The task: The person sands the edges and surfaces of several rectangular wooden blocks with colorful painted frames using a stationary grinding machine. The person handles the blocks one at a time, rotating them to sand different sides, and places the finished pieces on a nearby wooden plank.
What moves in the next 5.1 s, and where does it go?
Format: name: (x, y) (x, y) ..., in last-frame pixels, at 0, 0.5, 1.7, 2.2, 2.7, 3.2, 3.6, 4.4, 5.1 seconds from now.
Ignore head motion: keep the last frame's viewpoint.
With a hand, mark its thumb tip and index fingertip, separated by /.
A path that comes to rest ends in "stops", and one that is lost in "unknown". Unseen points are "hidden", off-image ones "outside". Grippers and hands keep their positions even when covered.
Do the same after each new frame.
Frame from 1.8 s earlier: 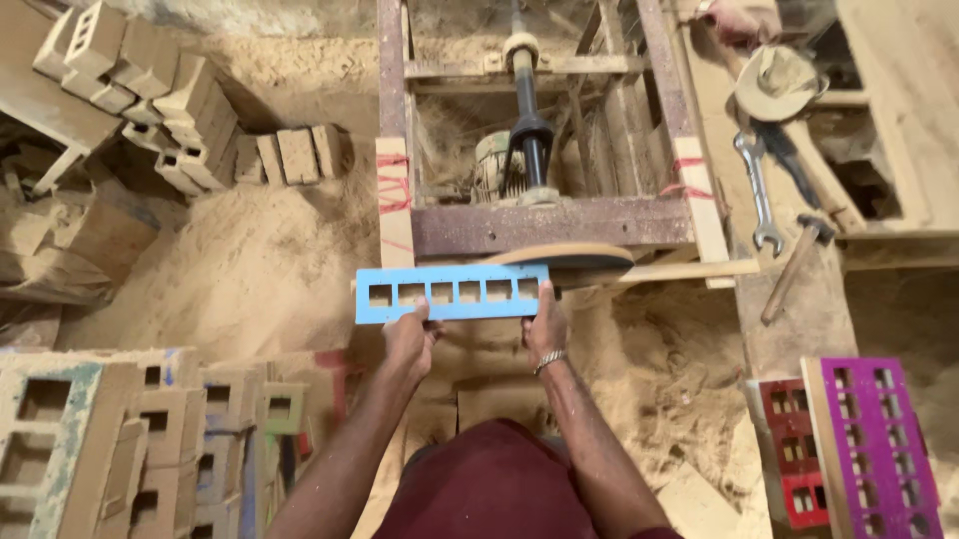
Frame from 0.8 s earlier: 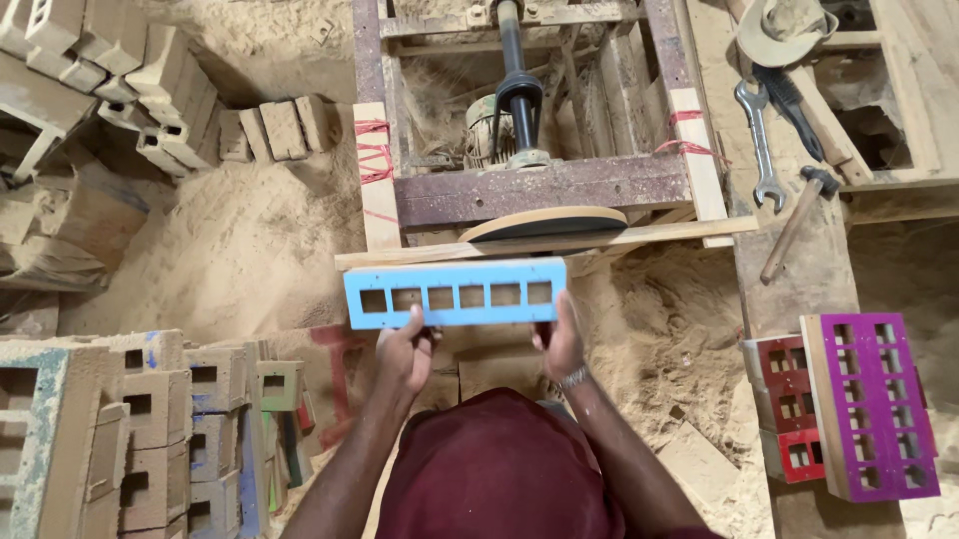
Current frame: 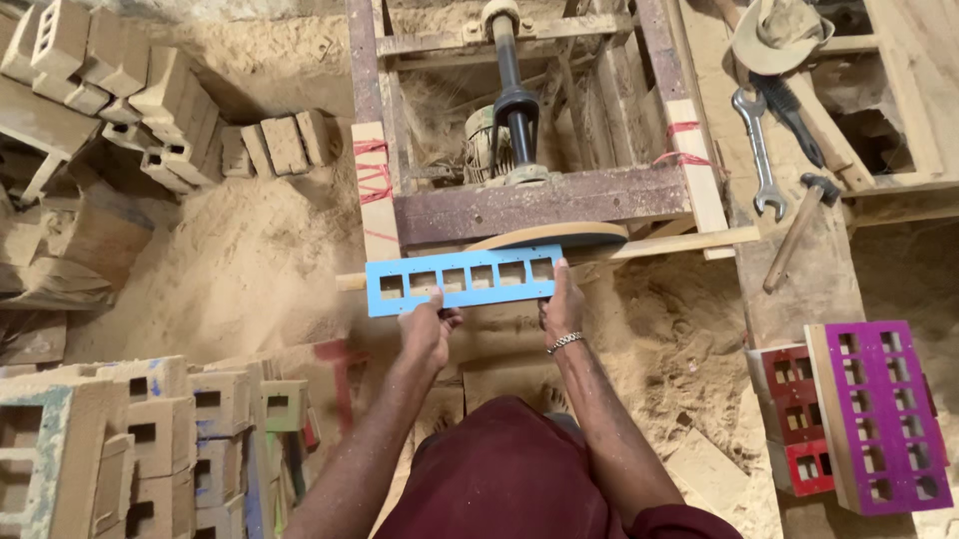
blue-faced wooden block with six square holes: (465, 280) (519, 276) (627, 260) (639, 353) (584, 403) (559, 400) (584, 370) (508, 356) (524, 353)
left hand: (436, 296)/(443, 300) (492, 285)/(498, 292) (602, 269)/(576, 289) (581, 378)/(569, 343) (518, 417)/(509, 375) (509, 429)/(465, 395) (556, 387)/(541, 353) (481, 312)/(497, 320) (501, 302)/(514, 310)
right hand: (562, 266)/(552, 267) (619, 260)/(606, 268) (727, 244)/(702, 255) (776, 375)/(724, 330) (714, 443)/(688, 358) (584, 422)/(610, 369) (605, 393)/(641, 318) (515, 303)/(498, 319) (532, 297)/(515, 312)

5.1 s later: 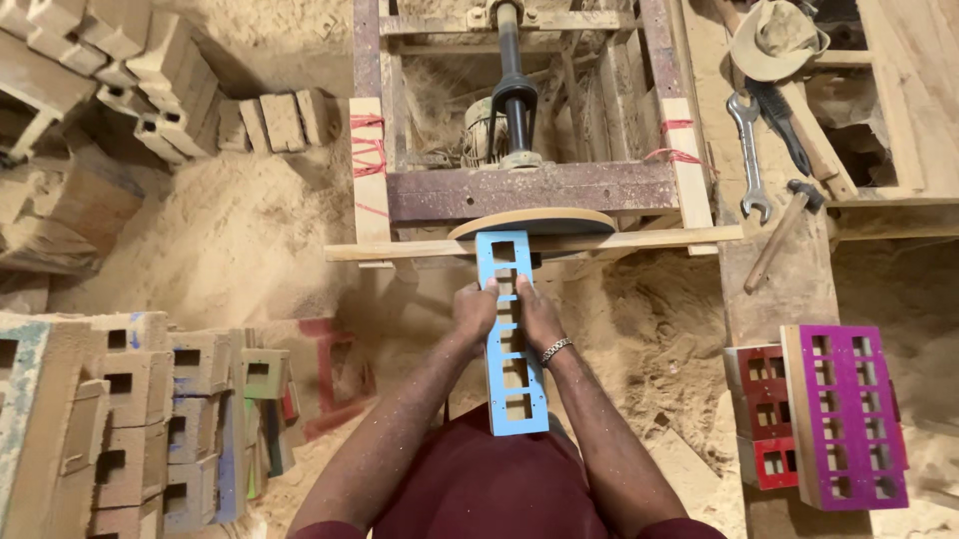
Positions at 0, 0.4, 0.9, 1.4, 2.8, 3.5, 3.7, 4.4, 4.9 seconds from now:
blue-faced wooden block with six square holes: (511, 332) (531, 328) (557, 318) (591, 314) (528, 346) (519, 324) (535, 319) (616, 315) (529, 355)
left hand: (491, 281)/(504, 290) (515, 277)/(518, 291) (541, 266)/(538, 277) (576, 265)/(571, 276) (510, 298)/(525, 306) (502, 273)/(508, 283) (518, 271)/(522, 281) (609, 271)/(605, 273) (464, 364)/(461, 337)
right hand: (522, 277)/(504, 293) (544, 274)/(525, 292) (572, 266)/(554, 279) (607, 261)/(586, 277) (545, 294)/(525, 304) (533, 268)/(515, 291) (552, 264)/(528, 284) (635, 270)/(612, 285) (609, 375)/(632, 324)

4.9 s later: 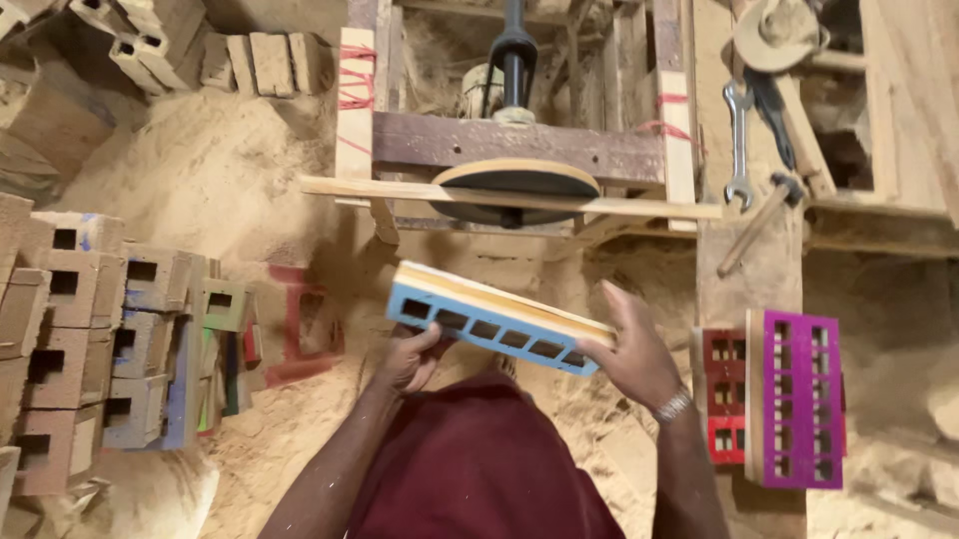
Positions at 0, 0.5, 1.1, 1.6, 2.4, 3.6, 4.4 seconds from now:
blue-faced wooden block with six square holes: (502, 319) (425, 236) (415, 219) (483, 223) (581, 228) (563, 306) (469, 222)
left hand: (437, 324)/(438, 300) (374, 246)/(382, 243) (366, 232)/(374, 234) (437, 232)/(443, 238) (539, 230)/(536, 246) (479, 317)/(484, 281) (425, 225)/(430, 230)
right hand: (576, 340)/(604, 294) (522, 238)/(507, 257) (510, 220)/(489, 238) (577, 221)/(565, 228) (680, 223)/(652, 241) (666, 347)/(641, 295) (563, 222)/(543, 244)

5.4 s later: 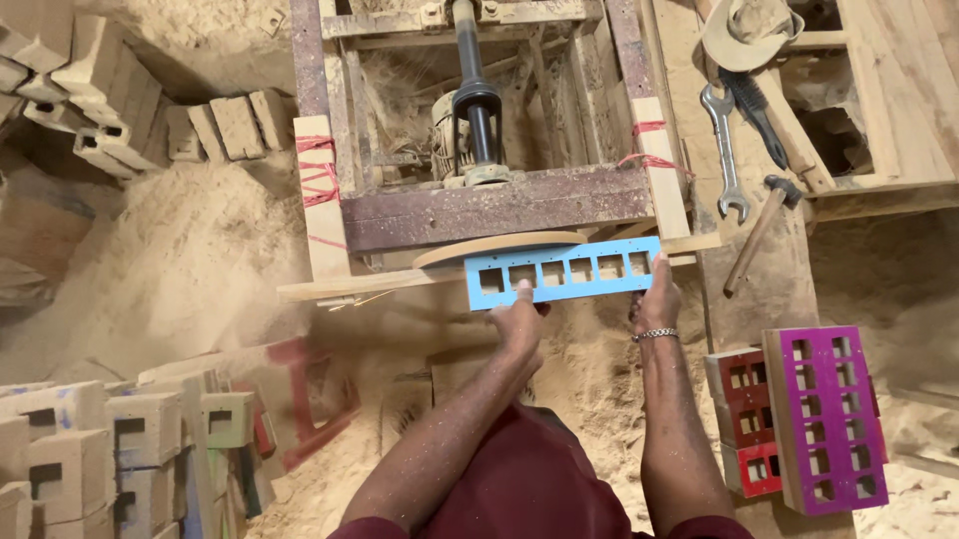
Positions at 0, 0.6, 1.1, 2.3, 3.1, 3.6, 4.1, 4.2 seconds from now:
blue-faced wooden block with six square holes: (565, 273) (608, 263) (633, 314) (630, 480) (658, 473) (662, 472) (658, 461) (657, 458)
left hand: (526, 285)/(513, 290) (570, 275)/(541, 296) (572, 325)/(580, 317) (456, 496)/(469, 415) (483, 447)/(502, 432) (496, 448)/(507, 433) (499, 440)/(510, 424) (502, 437)/(511, 421)
right hand: (663, 255)/(644, 263) (707, 247)/(683, 261) (746, 326)/(712, 300) (743, 511)/(738, 463) (773, 501)/(761, 446) (769, 499)/(765, 445) (775, 495)/(754, 446) (775, 492)/(751, 439)

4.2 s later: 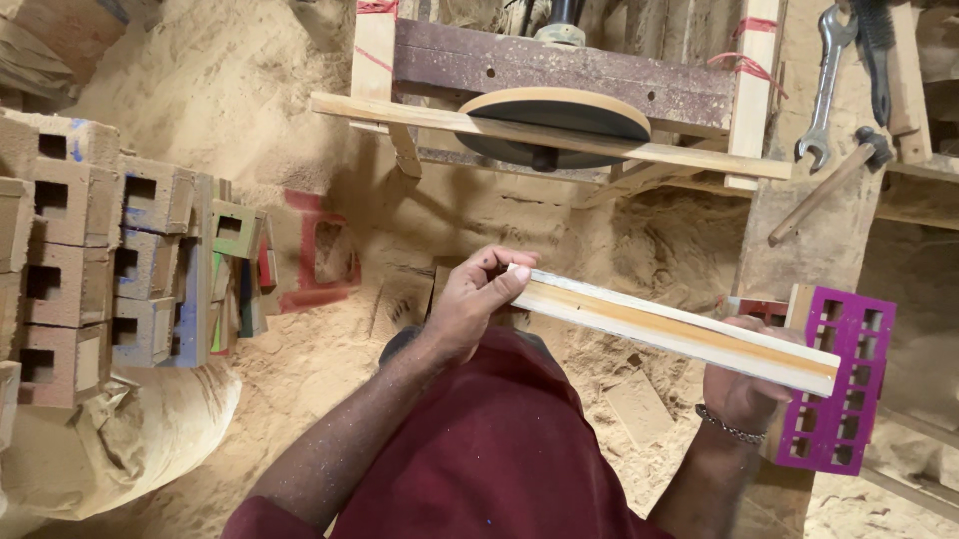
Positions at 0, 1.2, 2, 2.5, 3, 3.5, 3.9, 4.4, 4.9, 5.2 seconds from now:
blue-faced wooden block with six square holes: (673, 329) (582, 171) (618, 160) (648, 168) (688, 168) (687, 287) (629, 308) (595, 329) (618, 303) (555, 280)
left hand: (520, 270)/(531, 265) (485, 165)/(488, 166) (540, 148)/(568, 170) (575, 158)/(590, 185) (617, 158)/(628, 180) (564, 301)/(577, 253) (495, 321)/(486, 231) (549, 352)/(602, 327) (572, 326)/(576, 268) (548, 244)/(545, 228)
right hand: (782, 392)/(773, 338) (702, 182)/(642, 190) (724, 155)/(681, 177) (753, 164)/(712, 183) (793, 169)/(743, 186) (828, 346)/(799, 281) (781, 381)/(759, 298) (737, 401)/(722, 311) (621, 342)/(667, 268) (595, 232)/(569, 220)

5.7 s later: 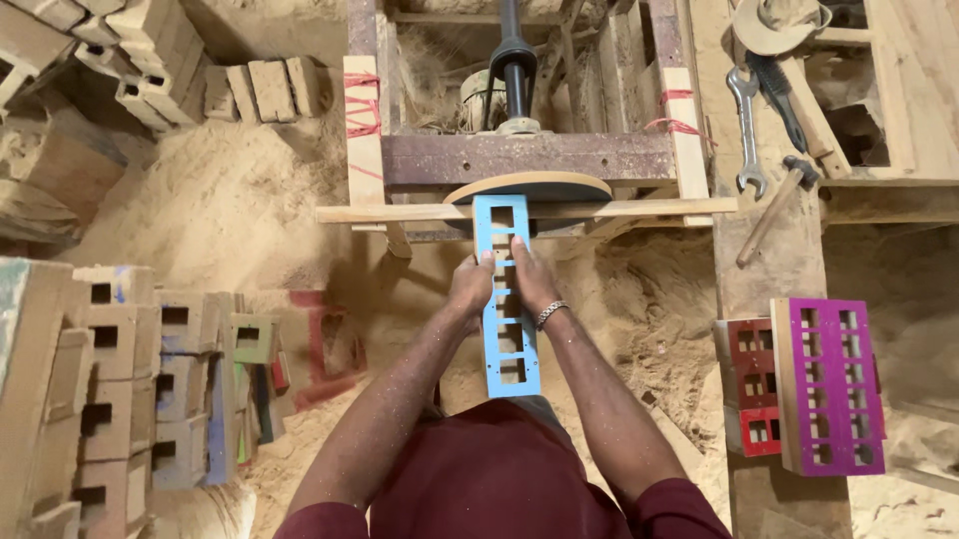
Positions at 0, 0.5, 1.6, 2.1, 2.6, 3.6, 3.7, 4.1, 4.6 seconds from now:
blue-faced wooden block with six square holes: (506, 295) (533, 292) (618, 338) (511, 315) (505, 297) (577, 290) (584, 284) (609, 278) (533, 354)
left hand: (486, 253)/(501, 258) (515, 248)/(525, 259) (589, 360)/(590, 316) (490, 272)/(500, 278) (484, 253)/(490, 265) (560, 242)/(553, 249) (567, 240)/(564, 249) (600, 242)/(586, 251) (529, 375)/(523, 340)
right hand: (516, 240)/(499, 256) (548, 235)/(528, 259) (633, 353)/(619, 320) (527, 263)/(510, 274) (520, 242)/(504, 261) (594, 232)/(576, 250) (602, 230)/(582, 242) (628, 227)/(608, 244) (554, 375)/(569, 334)

